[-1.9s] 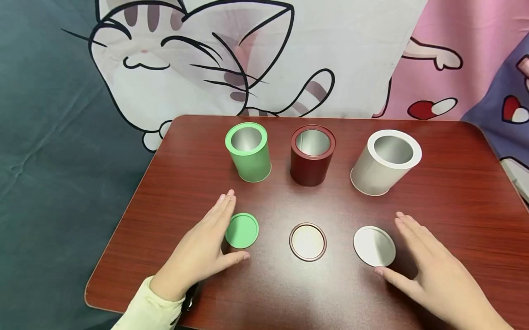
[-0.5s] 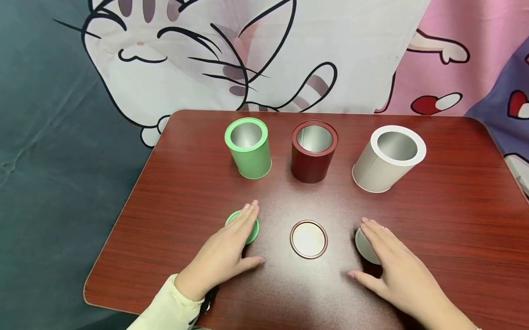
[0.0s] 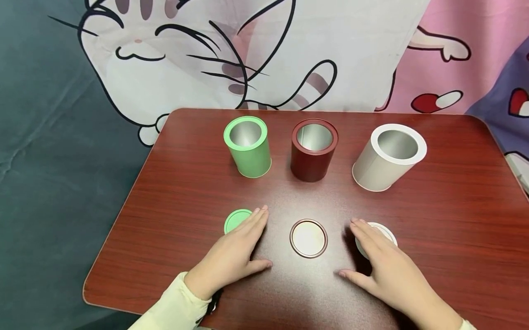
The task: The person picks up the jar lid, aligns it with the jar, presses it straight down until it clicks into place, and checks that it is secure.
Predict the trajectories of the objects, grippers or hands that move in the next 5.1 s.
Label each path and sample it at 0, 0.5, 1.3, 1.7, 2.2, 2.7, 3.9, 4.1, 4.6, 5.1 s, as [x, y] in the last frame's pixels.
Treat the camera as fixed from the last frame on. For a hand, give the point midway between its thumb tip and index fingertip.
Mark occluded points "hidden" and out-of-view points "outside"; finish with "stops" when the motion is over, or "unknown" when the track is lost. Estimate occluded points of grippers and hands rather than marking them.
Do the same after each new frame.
dark red round lid: [308, 238] [308, 238] [308, 238] [308, 238] [308, 238] [309, 238] [309, 241] [310, 240] [311, 235] [313, 222]
left hand: [269, 239] [276, 242] [288, 242] [292, 240] [294, 237] [300, 238] [302, 241] [303, 239] [303, 233] [303, 221]
right hand: [344, 251] [340, 248] [333, 245] [330, 245] [325, 240] [319, 239] [320, 243] [320, 242] [322, 239] [323, 226]

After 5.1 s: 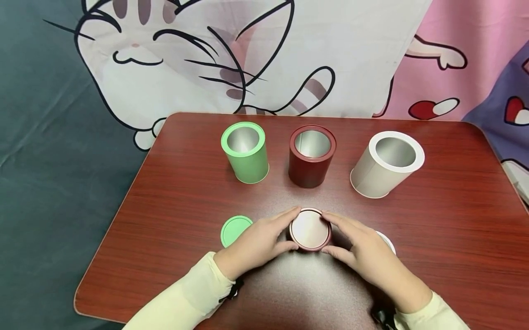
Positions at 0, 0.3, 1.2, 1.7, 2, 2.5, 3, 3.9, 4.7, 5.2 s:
dark red round lid: [311, 229] [310, 219] [309, 207] [311, 200] [312, 196] [312, 190] [312, 184] [312, 174] [312, 169] [312, 162]
left hand: [301, 228] [298, 218] [295, 205] [295, 200] [296, 196] [298, 192] [297, 185] [297, 174] [299, 168] [298, 161]
right hand: [321, 234] [322, 223] [322, 212] [324, 206] [326, 202] [326, 197] [326, 190] [327, 180] [326, 174] [325, 167]

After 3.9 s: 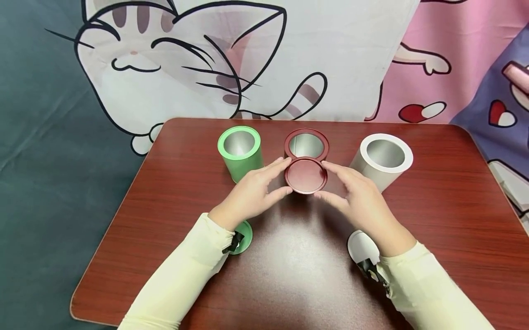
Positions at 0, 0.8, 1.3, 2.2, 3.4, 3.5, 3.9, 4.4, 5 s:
dark red round lid: [306, 175] [305, 170] [305, 163] [305, 156] [306, 148] stops
left hand: [291, 175] [293, 169] [293, 163] [292, 155] [294, 146] [294, 146] [294, 144] [294, 141] unknown
right hand: [320, 180] [319, 174] [318, 168] [317, 160] [318, 151] [318, 151] [319, 148] stops

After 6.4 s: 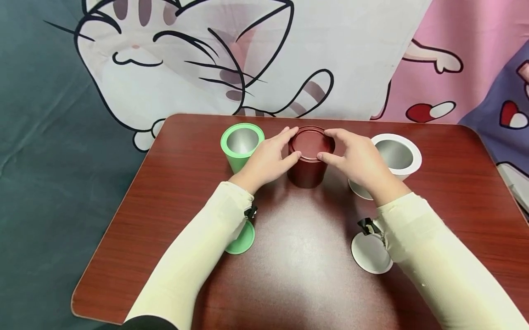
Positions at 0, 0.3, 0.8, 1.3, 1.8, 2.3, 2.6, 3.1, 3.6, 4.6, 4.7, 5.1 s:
left hand: [299, 139] [299, 140] [296, 143] [285, 150] [276, 163] [265, 174] [257, 180] [253, 192] [246, 205] [224, 227] stops
right hand: [323, 143] [325, 144] [326, 145] [322, 151] [317, 163] [308, 174] [304, 181] [291, 192] [278, 205] [261, 223] [260, 225] [254, 231]

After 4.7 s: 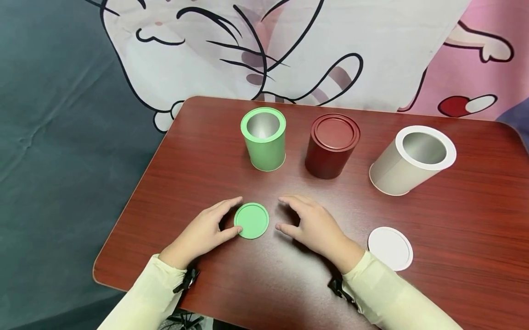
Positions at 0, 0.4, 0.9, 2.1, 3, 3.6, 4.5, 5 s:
green round lid: [251, 221] [251, 221] [251, 221] [252, 220] [252, 216] [251, 209] [256, 196] [260, 190]
left hand: [240, 214] [238, 216] [239, 218] [242, 219] [242, 216] [240, 207] [243, 196] [247, 190]
right hand: [277, 213] [271, 220] [266, 223] [260, 220] [261, 215] [262, 209] [269, 196] [272, 190]

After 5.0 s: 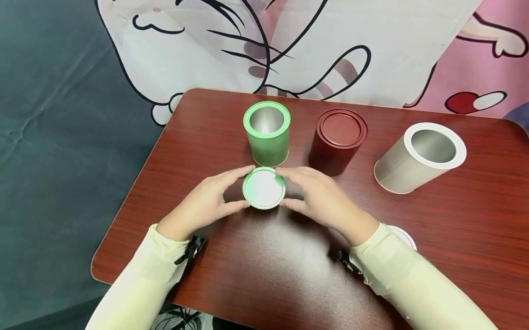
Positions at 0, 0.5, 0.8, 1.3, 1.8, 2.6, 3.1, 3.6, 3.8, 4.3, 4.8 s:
green round lid: [264, 188] [265, 182] [266, 178] [267, 171] [267, 163] [264, 151] [263, 143] [264, 137] [265, 135] [264, 126] [264, 122]
left hand: [250, 188] [251, 183] [252, 179] [253, 170] [253, 163] [250, 151] [248, 142] [251, 135] [252, 133] [252, 124] [252, 120]
right hand: [276, 188] [279, 183] [280, 179] [282, 171] [282, 164] [278, 151] [276, 142] [278, 137] [278, 134] [277, 127] [276, 122]

